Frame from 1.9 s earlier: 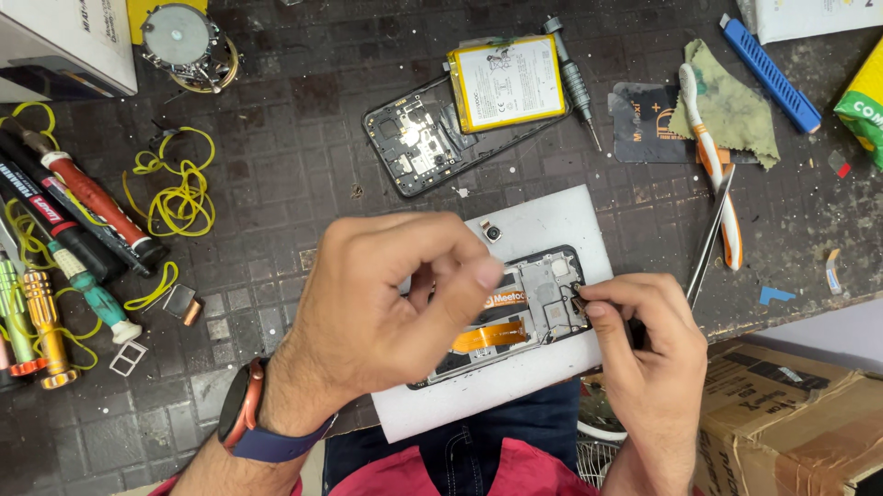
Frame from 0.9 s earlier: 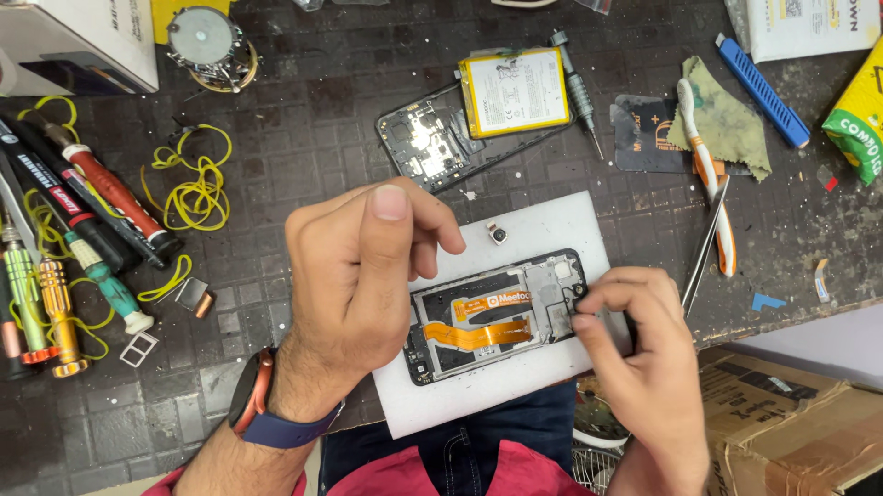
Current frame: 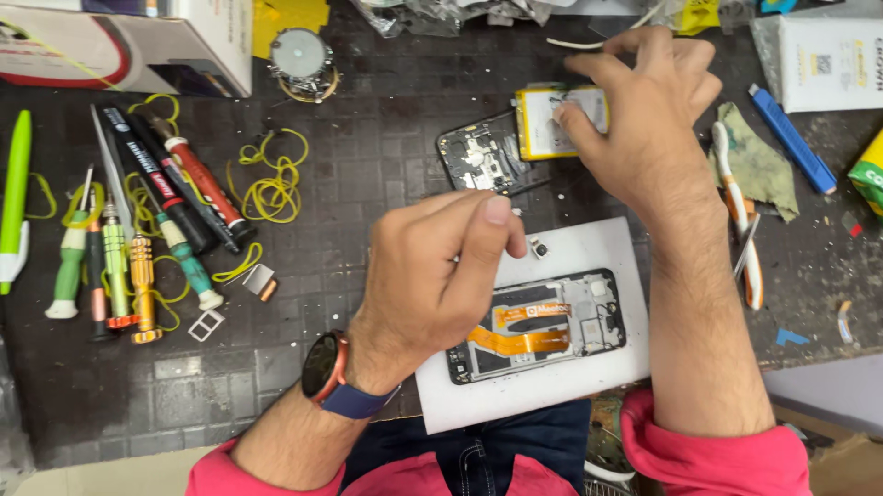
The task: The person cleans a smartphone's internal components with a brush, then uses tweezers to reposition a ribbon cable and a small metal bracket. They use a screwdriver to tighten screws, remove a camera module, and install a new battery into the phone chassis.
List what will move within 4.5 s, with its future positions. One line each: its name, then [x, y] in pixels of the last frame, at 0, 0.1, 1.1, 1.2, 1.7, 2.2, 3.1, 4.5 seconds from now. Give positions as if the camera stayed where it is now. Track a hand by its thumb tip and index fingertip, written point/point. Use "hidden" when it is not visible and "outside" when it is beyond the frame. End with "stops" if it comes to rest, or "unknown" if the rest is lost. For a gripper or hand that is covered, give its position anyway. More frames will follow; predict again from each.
yellow-edged phone battery: [563, 121] [559, 130] [598, 292] [600, 302] [594, 285] [603, 295] [585, 295] [602, 317]
clear plastic battery film: hidden hidden hidden hidden hidden hidden [608, 309] [641, 335]
left hand: [500, 201]/[512, 244] [507, 205]/[511, 247] [553, 259]/[627, 268] [550, 273]/[629, 278] [549, 286]/[592, 236] [582, 306]/[625, 279] [562, 329]/[598, 253] [604, 315]/[606, 298]
right hand: [567, 120]/[575, 75] [565, 117]/[569, 99] [524, 354]/[566, 344] [510, 367]/[588, 330] [545, 338]/[574, 324] [582, 332]/[591, 326] [629, 322]/[612, 306] [678, 328]/[651, 342]

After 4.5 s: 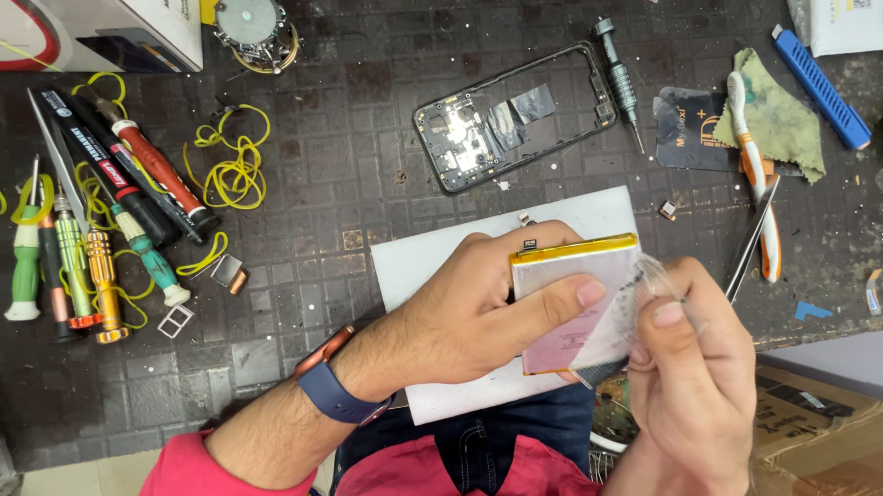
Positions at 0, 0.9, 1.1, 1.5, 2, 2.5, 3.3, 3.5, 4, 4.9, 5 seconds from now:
yellow-edged phone battery: [574, 306] [556, 279] [555, 285] [505, 222] [486, 205] [489, 212] [490, 215] [495, 220] [552, 298] [596, 316] [584, 333]
clear plastic battery film: [635, 314] [672, 320] [644, 345] [691, 453] [870, 277] [822, 269] [819, 276] stops
left hand: [589, 297]/[595, 277] [564, 263]/[571, 263] [568, 252]/[573, 257] [486, 189]/[530, 179] [466, 174]/[512, 165] [476, 180]/[512, 163] [480, 184]/[513, 167] [486, 194]/[518, 171] [567, 296]/[580, 266] [569, 357]/[602, 289] [564, 380]/[594, 292]
right hand: [674, 307]/[646, 322] [717, 314]/[663, 309] [696, 356]/[652, 364] [748, 415]/[701, 444] [868, 313]/[841, 316] [784, 295]/[814, 281] [774, 341]/[796, 312] [780, 362]/[786, 341] [629, 395]/[675, 341] [620, 339]/[663, 288] [614, 359]/[642, 293]

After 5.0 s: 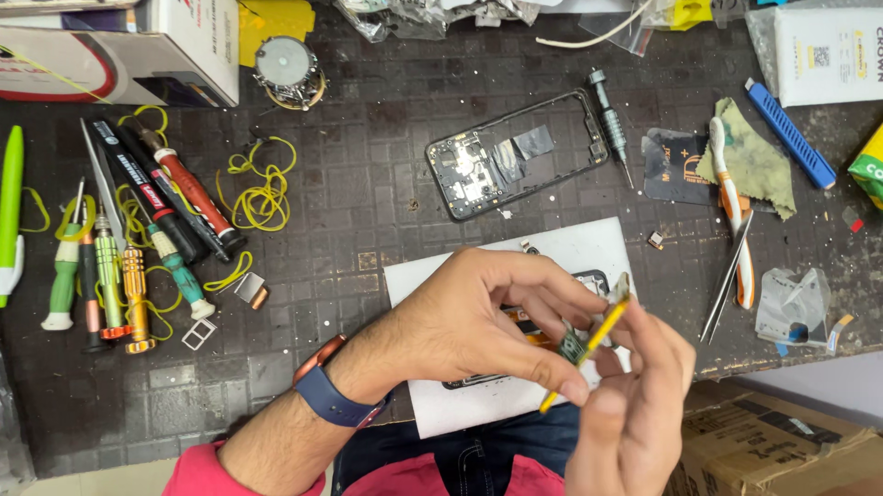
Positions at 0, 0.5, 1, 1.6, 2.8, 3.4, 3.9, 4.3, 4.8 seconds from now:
yellow-edged phone battery: [588, 347] [697, 334] [635, 306] [596, 308] [609, 329] [603, 334] [599, 335] [595, 290] [615, 307]
left hand: [569, 389]/[597, 310] [582, 316]/[581, 298] [592, 319]/[582, 264] [580, 327]/[559, 315] [600, 339]/[593, 315] [598, 335]/[590, 307] [597, 341]/[595, 307] [571, 274]/[574, 251] [594, 318]/[597, 284]
right hand: [615, 372]/[641, 312] [716, 318]/[760, 291] [660, 304]/[688, 277] [642, 309]/[624, 293] [675, 304]/[657, 316] [680, 308]/[659, 299] [667, 298]/[652, 314] [669, 320]/[643, 302] [646, 312]/[624, 285]

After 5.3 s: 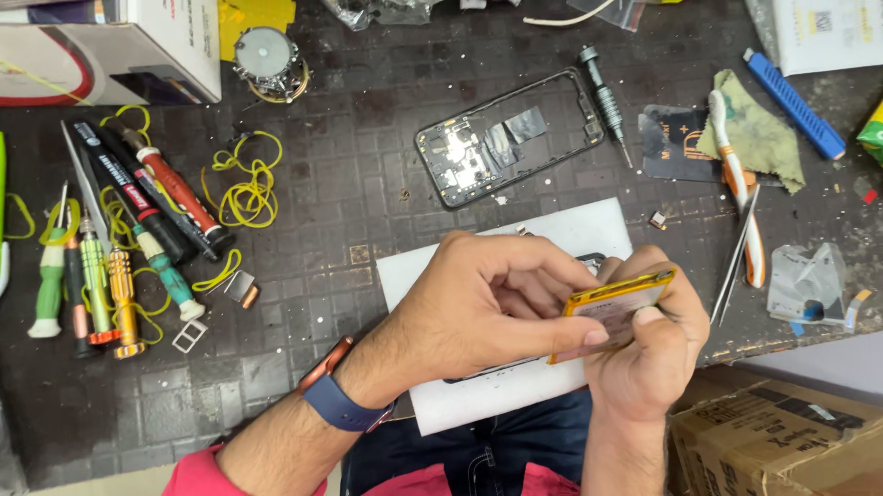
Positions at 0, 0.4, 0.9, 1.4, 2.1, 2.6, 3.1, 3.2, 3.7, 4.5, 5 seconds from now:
yellow-edged phone battery: [611, 314] [621, 321] [624, 321] [623, 321] [625, 323] [623, 323] [629, 320] [626, 321] [633, 322] [622, 324] [620, 318]
left hand: [592, 341]/[595, 288] [597, 356]/[596, 304] [597, 351]/[596, 304] [599, 352]/[594, 308] [597, 354]/[592, 311] [597, 352]/[592, 309] [597, 347]/[591, 310] [599, 348]/[589, 309] [599, 350]/[592, 314] [591, 333]/[587, 296] [597, 342]/[590, 299]
right hand: [645, 314]/[627, 319] [652, 321]/[636, 330] [642, 331]/[638, 334] [646, 325]/[640, 329] [647, 325]/[637, 332] [644, 335]/[638, 335] [642, 336]/[636, 332] [642, 337]/[637, 333] [659, 345]/[637, 335] [655, 340]/[633, 326] [658, 324]/[629, 316]

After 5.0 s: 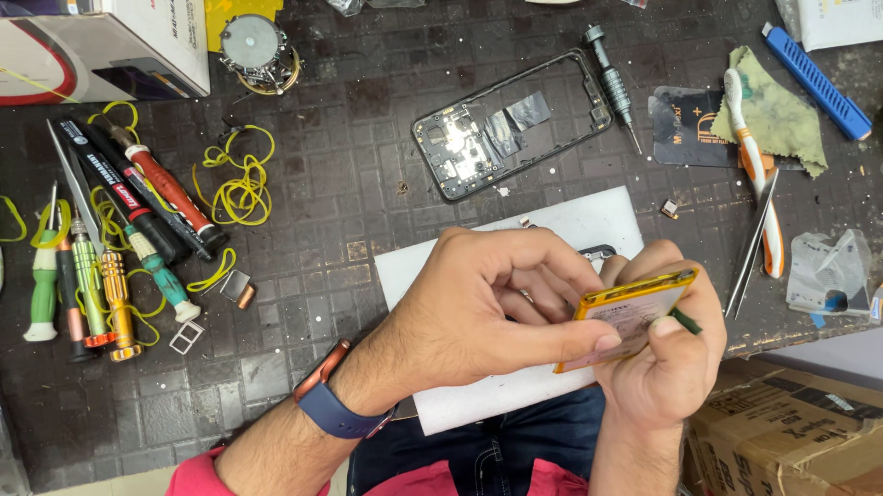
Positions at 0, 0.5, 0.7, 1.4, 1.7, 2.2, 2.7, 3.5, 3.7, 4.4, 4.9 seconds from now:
right hand: [667, 323]/[637, 314] [656, 328]/[637, 323] [679, 328]/[642, 323] [654, 341]/[636, 321] [677, 331]/[639, 315] [656, 330]/[638, 315] [643, 341]/[637, 321] stops

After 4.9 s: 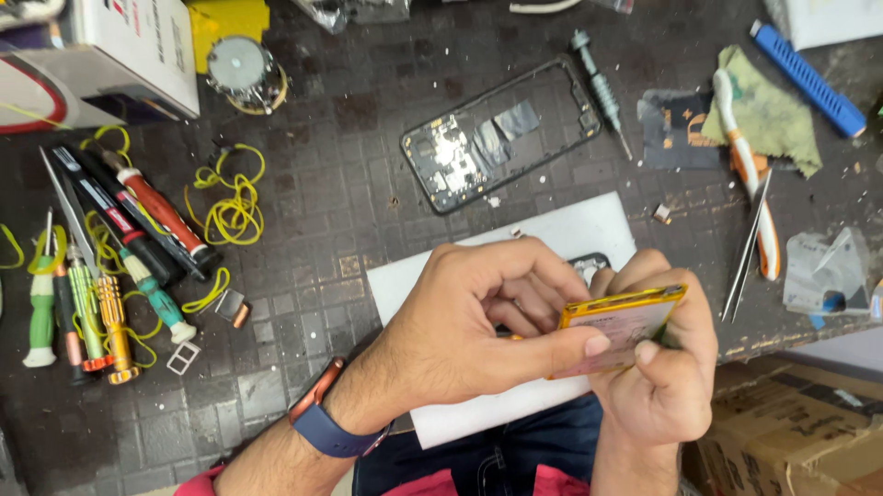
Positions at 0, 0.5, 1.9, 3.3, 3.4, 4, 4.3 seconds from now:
yellow-edged phone battery: [617, 329] [593, 323] [582, 308] [579, 308] [576, 307] [565, 284] [570, 277]
left hand: [589, 345]/[578, 310] [580, 327]/[560, 300] [568, 314]/[546, 283] [568, 314]/[546, 285] [568, 315]/[544, 285] [557, 296]/[527, 267] [561, 304]/[541, 275]
right hand: [643, 346]/[628, 328] [621, 315]/[630, 288] [617, 300]/[642, 287] [619, 300]/[635, 303] [617, 299]/[628, 302] [611, 294]/[625, 287] [596, 283]/[616, 273]

